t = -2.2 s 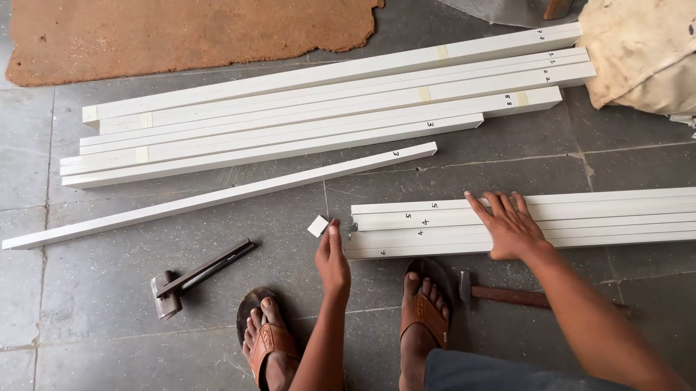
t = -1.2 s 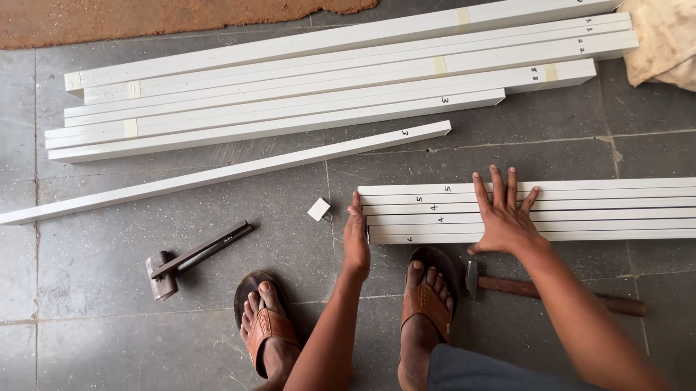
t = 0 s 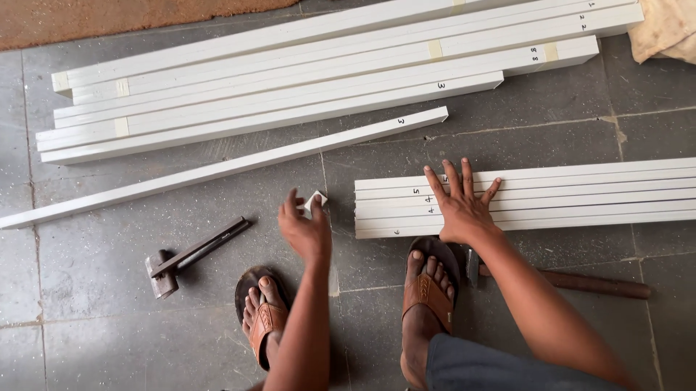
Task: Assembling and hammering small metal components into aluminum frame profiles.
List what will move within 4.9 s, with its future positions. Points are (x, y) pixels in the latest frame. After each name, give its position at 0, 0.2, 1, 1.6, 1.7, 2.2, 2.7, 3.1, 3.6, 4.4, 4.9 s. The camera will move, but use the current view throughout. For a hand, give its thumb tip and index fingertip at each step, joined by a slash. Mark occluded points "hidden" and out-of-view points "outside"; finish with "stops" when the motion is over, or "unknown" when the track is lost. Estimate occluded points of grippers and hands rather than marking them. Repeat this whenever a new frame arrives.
small metal corner cleat: (315, 202) (320, 203) (366, 237) (364, 233) (363, 233) (364, 233) (366, 235) (369, 238) (369, 235) (366, 236) (359, 237)
hammer with wooden handle: (549, 278) (549, 278) (549, 278) (549, 278) (549, 278) (549, 278) (549, 278) (534, 307) (486, 318) (414, 297) (404, 301)
left hand: (324, 199)/(309, 193) (321, 208)/(304, 201) (366, 246)/(364, 231) (366, 246)/(363, 227) (367, 244)/(363, 228) (367, 242)/(364, 232) (369, 244)/(366, 233) (372, 247)/(369, 234) (371, 245)/(366, 234) stops
right hand: (452, 238)/(427, 168) (451, 239)/(429, 168) (448, 244)/(430, 172) (448, 244)/(430, 171) (447, 244)/(430, 171) (445, 246)/(429, 172) (456, 250)/(444, 180) (532, 319)/(550, 294) (494, 332)/(504, 318) (438, 303)/(443, 285) (430, 299)/(434, 280)

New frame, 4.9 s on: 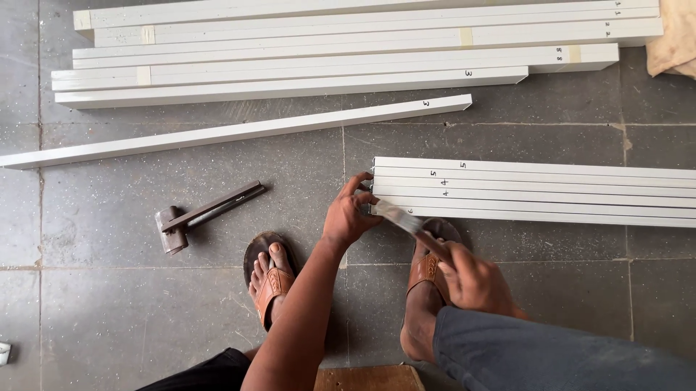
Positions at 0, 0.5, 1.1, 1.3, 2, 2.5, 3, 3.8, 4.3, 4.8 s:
small metal corner cleat: (371, 207) (377, 199) (384, 198) (382, 199) (382, 197) (381, 197) (383, 199) (378, 182) (385, 189) (385, 188)
hammer with wooden handle: (437, 248) (449, 243) (446, 245) (444, 243) (447, 244) (450, 232) stops
left hand: (382, 218)/(379, 205) (390, 209)/(379, 194) (386, 210)/(384, 192) (386, 212)/(384, 193) (387, 210)/(383, 193) (387, 211)/(385, 193) (387, 213)/(385, 193) (390, 190)/(383, 173) (388, 201)/(387, 182) (389, 201)/(387, 183)
right hand: (443, 265)/(447, 248) (454, 266)/(462, 255) (446, 268)/(455, 265) (445, 268)/(454, 264) (447, 267)/(454, 263) (451, 254)/(457, 240) (449, 251)/(455, 240) (446, 254)/(456, 260) stops

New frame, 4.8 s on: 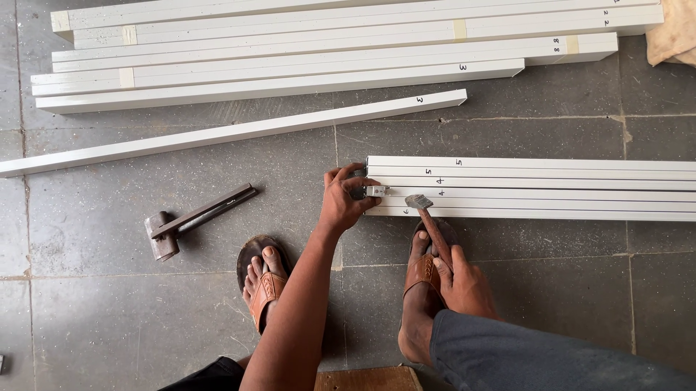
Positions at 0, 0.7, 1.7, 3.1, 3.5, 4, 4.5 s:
small metal corner cleat: (375, 191) (375, 191) (356, 185) (373, 194) stops
hammer with wooden handle: (438, 240) (441, 226) (439, 232) (434, 236) (433, 235) (435, 227) (420, 228)
right hand: (436, 260)/(447, 262) (442, 248)/(448, 244) (439, 253)/(449, 257) (435, 256)/(444, 263) (434, 255)/(443, 260) (436, 247)/(443, 245) (427, 245)/(436, 248)

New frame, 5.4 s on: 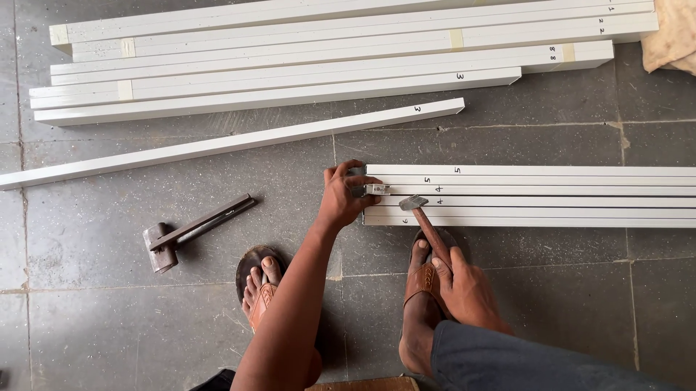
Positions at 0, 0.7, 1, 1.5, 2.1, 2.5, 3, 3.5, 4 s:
hammer with wooden handle: (435, 240) (437, 238) (446, 226) (437, 228) stops
right hand: (435, 258)/(446, 263) (438, 255)/(447, 261) (442, 245)/(450, 248) (435, 242)/(442, 247) (436, 248)/(448, 257) (433, 249)/(445, 257) stops

